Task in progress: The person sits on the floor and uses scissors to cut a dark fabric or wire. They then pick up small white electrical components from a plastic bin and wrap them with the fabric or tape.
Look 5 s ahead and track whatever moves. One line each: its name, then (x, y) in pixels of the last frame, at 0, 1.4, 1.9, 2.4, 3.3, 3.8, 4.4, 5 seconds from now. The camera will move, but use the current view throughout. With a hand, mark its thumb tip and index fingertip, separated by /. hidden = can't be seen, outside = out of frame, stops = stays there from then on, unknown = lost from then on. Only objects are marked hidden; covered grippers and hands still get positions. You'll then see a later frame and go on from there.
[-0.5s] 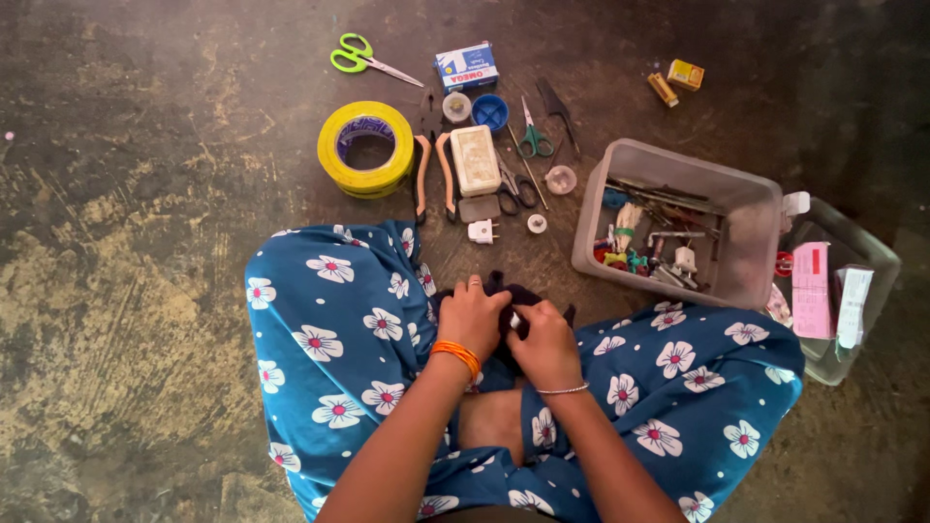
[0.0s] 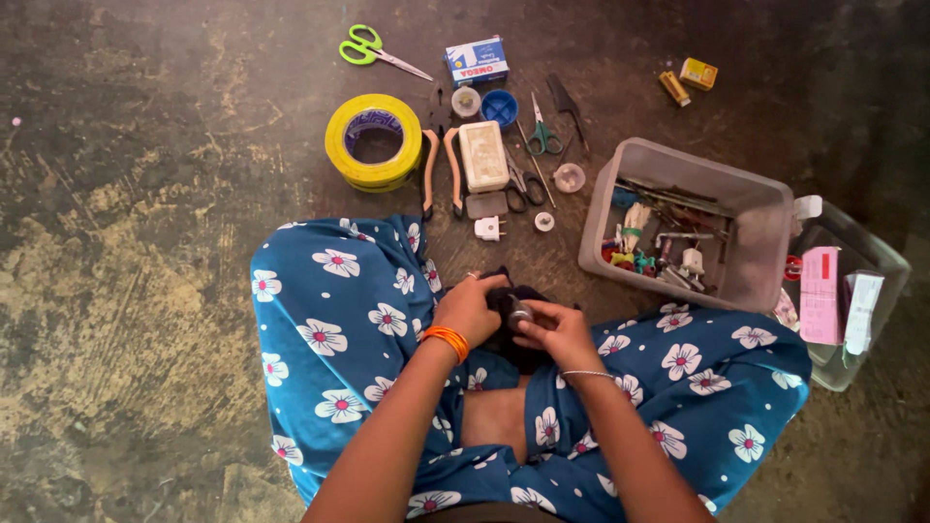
small round metal part: (519, 312) (555, 304) (539, 310) (552, 306) (544, 302) (534, 300) (542, 299) (505, 293)
left hand: (493, 316)/(506, 291) (508, 330)/(535, 321) (501, 327)/(520, 290) (512, 332)/(542, 317) (502, 328)/(518, 323) (502, 313)/(523, 278) (505, 315)/(524, 280) (493, 307)/(494, 278)
right hand: (520, 326)/(518, 304) (571, 289)/(549, 292) (558, 282)/(528, 312) (569, 278)/(523, 304) (551, 287)/(537, 290) (552, 295)/(544, 286) (550, 295)/(541, 284) (514, 308)/(516, 307)

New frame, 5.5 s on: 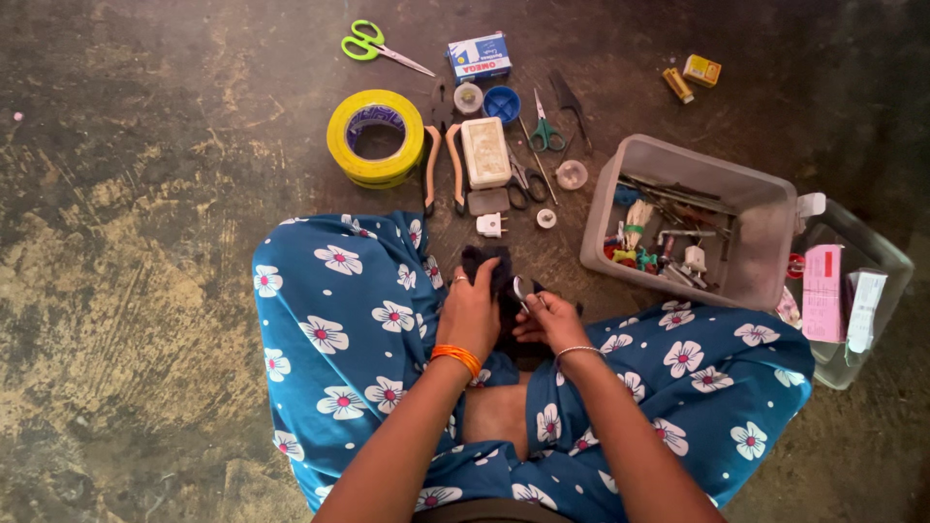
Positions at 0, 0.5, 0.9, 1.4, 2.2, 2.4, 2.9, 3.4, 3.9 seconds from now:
black cloth: (498, 291) (522, 303) (512, 301) (513, 295) (516, 298) (514, 298) (516, 299) (524, 317) (517, 324)
small round metal part: (520, 291) (526, 291) (532, 291) (538, 292) (530, 297) (528, 299) (535, 295) (545, 298) (530, 306)
left hand: (493, 299)/(498, 261) (518, 317)/(547, 287) (499, 301)/(516, 278) (498, 304)/(519, 265) (505, 302)/(527, 271) (505, 311)/(512, 273) (510, 298)/(507, 264) (532, 310)/(526, 289) (523, 284)/(525, 303)
right hand: (531, 296)/(524, 307) (556, 287)/(541, 297) (530, 291)/(536, 301) (555, 286)/(543, 303) (533, 301)/(537, 288) (531, 299)/(533, 294) (562, 289)/(557, 287) (551, 294)/(540, 292) (557, 291)/(547, 287)

